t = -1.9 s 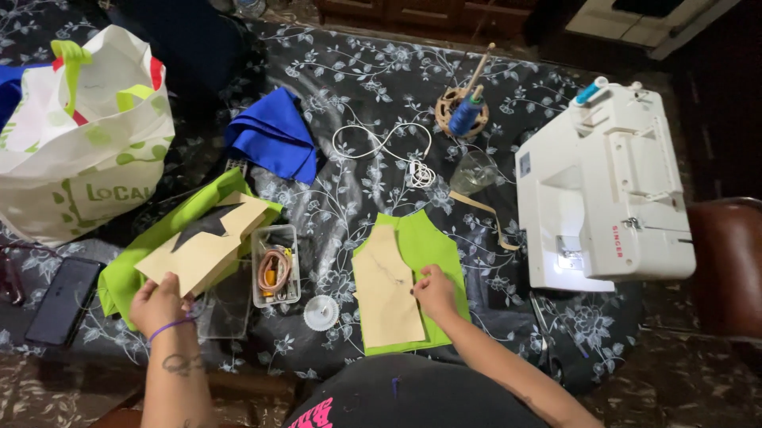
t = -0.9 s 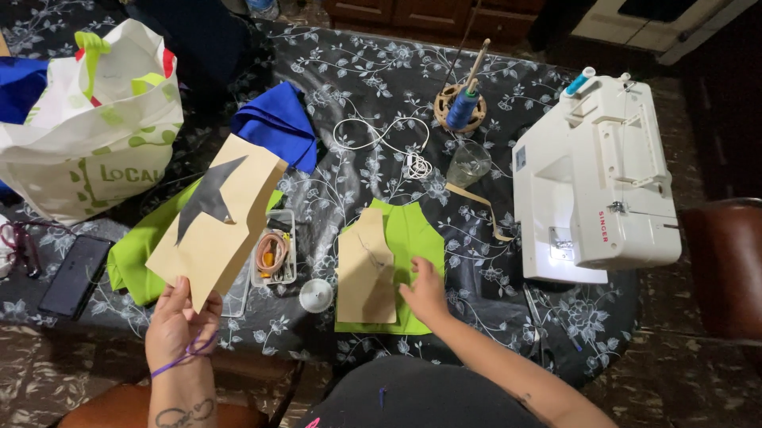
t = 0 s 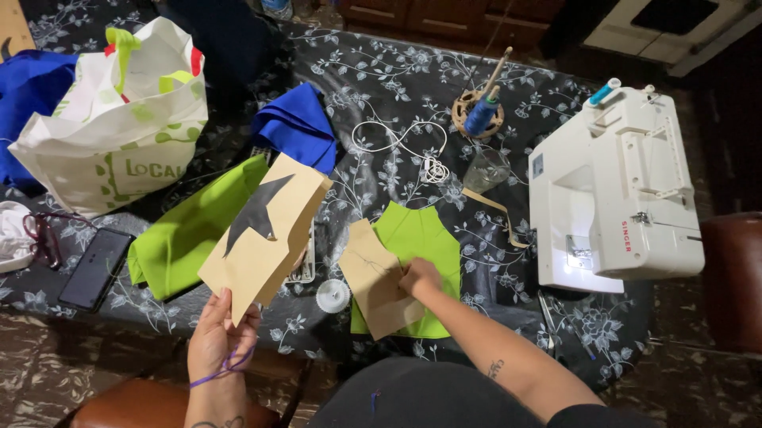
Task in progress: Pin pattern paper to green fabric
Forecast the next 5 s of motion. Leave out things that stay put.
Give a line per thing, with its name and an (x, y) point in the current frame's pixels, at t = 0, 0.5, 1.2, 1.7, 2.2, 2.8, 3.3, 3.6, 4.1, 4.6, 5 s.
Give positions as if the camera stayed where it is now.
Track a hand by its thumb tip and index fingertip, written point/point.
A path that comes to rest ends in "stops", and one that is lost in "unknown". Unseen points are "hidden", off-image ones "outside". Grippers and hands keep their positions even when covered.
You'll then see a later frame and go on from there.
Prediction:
beige pattern paper with black star: (265, 234) (275, 230) (376, 251) (405, 269) (417, 270) (409, 273) (404, 277) stops
small beige pattern paper with pen marks: (379, 279) (351, 208) (354, 174) stops
left hand: (227, 290)/(230, 286) (238, 283)/(242, 276) (328, 290)/(328, 283) (360, 308)/(366, 300) (376, 308)/(379, 336) (379, 304)/(361, 285) (369, 306)/(351, 298) (371, 309)/(351, 300) stops
right hand: (406, 283)/(402, 285) (386, 228)/(384, 224) (447, 236)/(441, 237) (470, 231)/(470, 230) (447, 289)/(443, 274) (448, 292)/(447, 280) (448, 298)/(453, 294) (447, 303)/(456, 299) (450, 303)/(461, 298) (452, 317)/(466, 295) (454, 323)/(464, 303)

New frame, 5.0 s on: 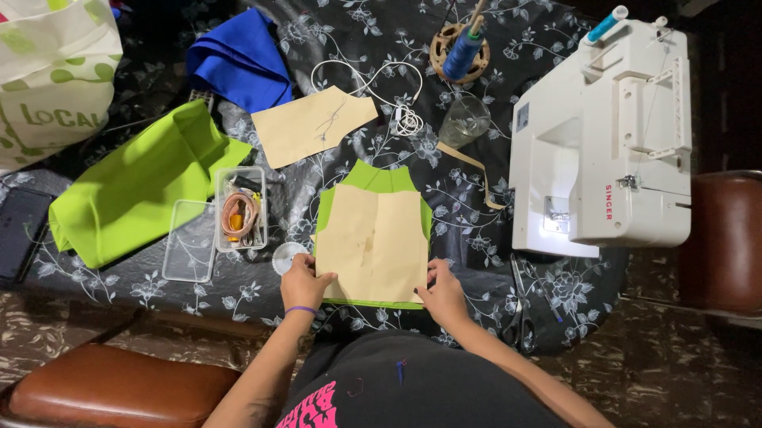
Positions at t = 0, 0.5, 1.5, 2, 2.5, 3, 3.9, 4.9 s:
beige pattern paper with black star: (371, 245) (375, 234) (371, 251) (369, 249) (373, 236) (386, 229) (371, 248) (374, 252)
left hand: (334, 276)/(312, 264) (331, 274)/(321, 264) (324, 228)/(329, 215) (326, 223)/(330, 211) (339, 212)/(341, 205) (327, 245)/(329, 244) (314, 265)/(321, 268) (383, 275)/(384, 236)
right hand: (418, 290)/(430, 269) (423, 279)/(428, 270) (421, 224)/(426, 212) (367, 261)/(379, 219) (407, 231)/(411, 182) (395, 276)/(399, 278) (378, 294)/(385, 291) (385, 298)/(389, 294)

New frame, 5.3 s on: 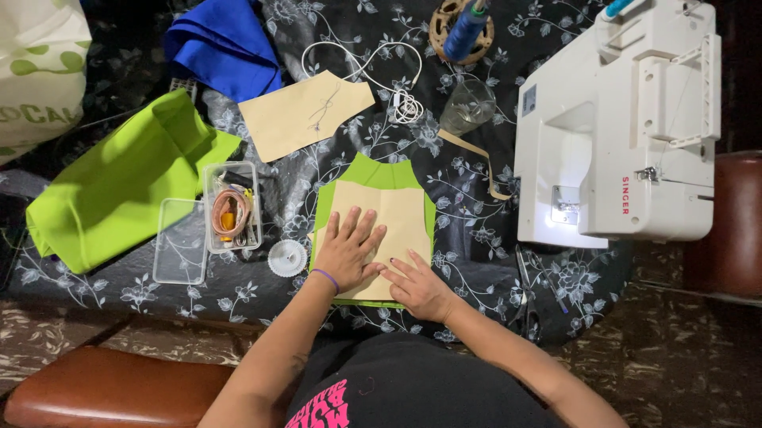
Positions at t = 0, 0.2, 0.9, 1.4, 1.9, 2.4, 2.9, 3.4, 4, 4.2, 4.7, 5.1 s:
left hand: (386, 268)/(385, 227) (387, 271)/(386, 228) (388, 274)/(386, 228) (387, 276)/(386, 230) (387, 277)/(386, 231) (393, 268)/(386, 227) (398, 264)/(397, 220) (402, 269)/(404, 224) (405, 275)/(405, 226) stops
right hand: (390, 295)/(392, 286) (396, 301)/(395, 288) (414, 310)/(409, 294) (413, 311)/(410, 298) (417, 313)/(409, 299) (419, 313)/(410, 299) (420, 313)/(406, 299) (420, 311)/(409, 300) (435, 325)/(421, 311) (452, 262)/(449, 257) (469, 212)/(467, 211) (418, 202)/(414, 201)

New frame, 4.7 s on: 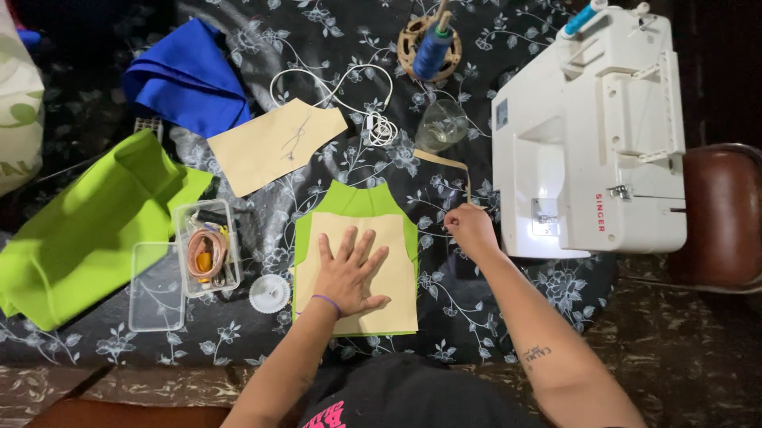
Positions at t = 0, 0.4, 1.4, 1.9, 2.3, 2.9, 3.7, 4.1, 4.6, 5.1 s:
small sewing pin: hidden (393, 222) (374, 221) (372, 221) (372, 221) (374, 221) (372, 226) (373, 226) (377, 224) (380, 223)
right hand: (449, 226)/(448, 225) (397, 221)/(393, 221) (382, 220)/(375, 224) (381, 217)/(372, 220) (380, 223)/(372, 222) (382, 226)/(375, 222) (378, 224)/(370, 223) (379, 227)/(372, 223) (386, 223)/(377, 221) (387, 222)/(378, 221)

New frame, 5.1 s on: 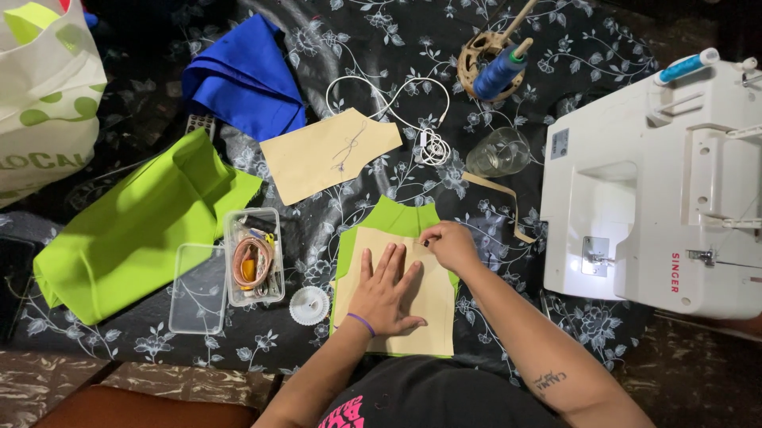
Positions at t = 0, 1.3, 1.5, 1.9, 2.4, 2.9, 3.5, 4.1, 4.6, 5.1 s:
right hand: (428, 242)/(419, 240) (429, 240)/(422, 241) (428, 241)/(420, 242) (428, 239)/(421, 242) (427, 241)/(417, 243) (425, 249)/(419, 243) (423, 241)/(412, 244) (419, 227)/(421, 233) (413, 234)/(408, 239) (363, 229)/(379, 229)

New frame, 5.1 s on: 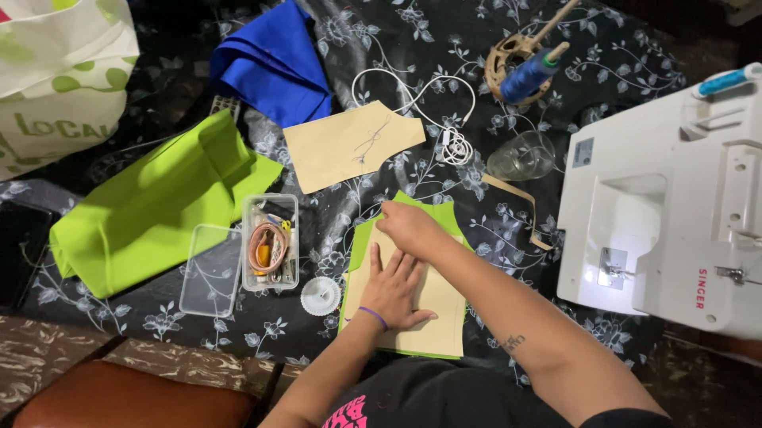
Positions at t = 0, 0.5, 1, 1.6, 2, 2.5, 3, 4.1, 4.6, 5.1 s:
left hand: (437, 318)/(425, 260) (434, 320)/(425, 260) (433, 319)/(427, 256) (436, 320)/(426, 258) (438, 319)/(425, 263) (438, 319)/(424, 264) (441, 318)/(435, 258) (442, 323)/(455, 276) (439, 259)/(466, 235) (463, 247)/(463, 250)
right hand: (379, 225)/(393, 225) (379, 223)/(387, 227) (382, 225)/(381, 234) (385, 234)/(379, 220) (381, 237)/(377, 226) (377, 231)/(374, 229) (500, 231)/(494, 217) (453, 274)/(452, 271) stops

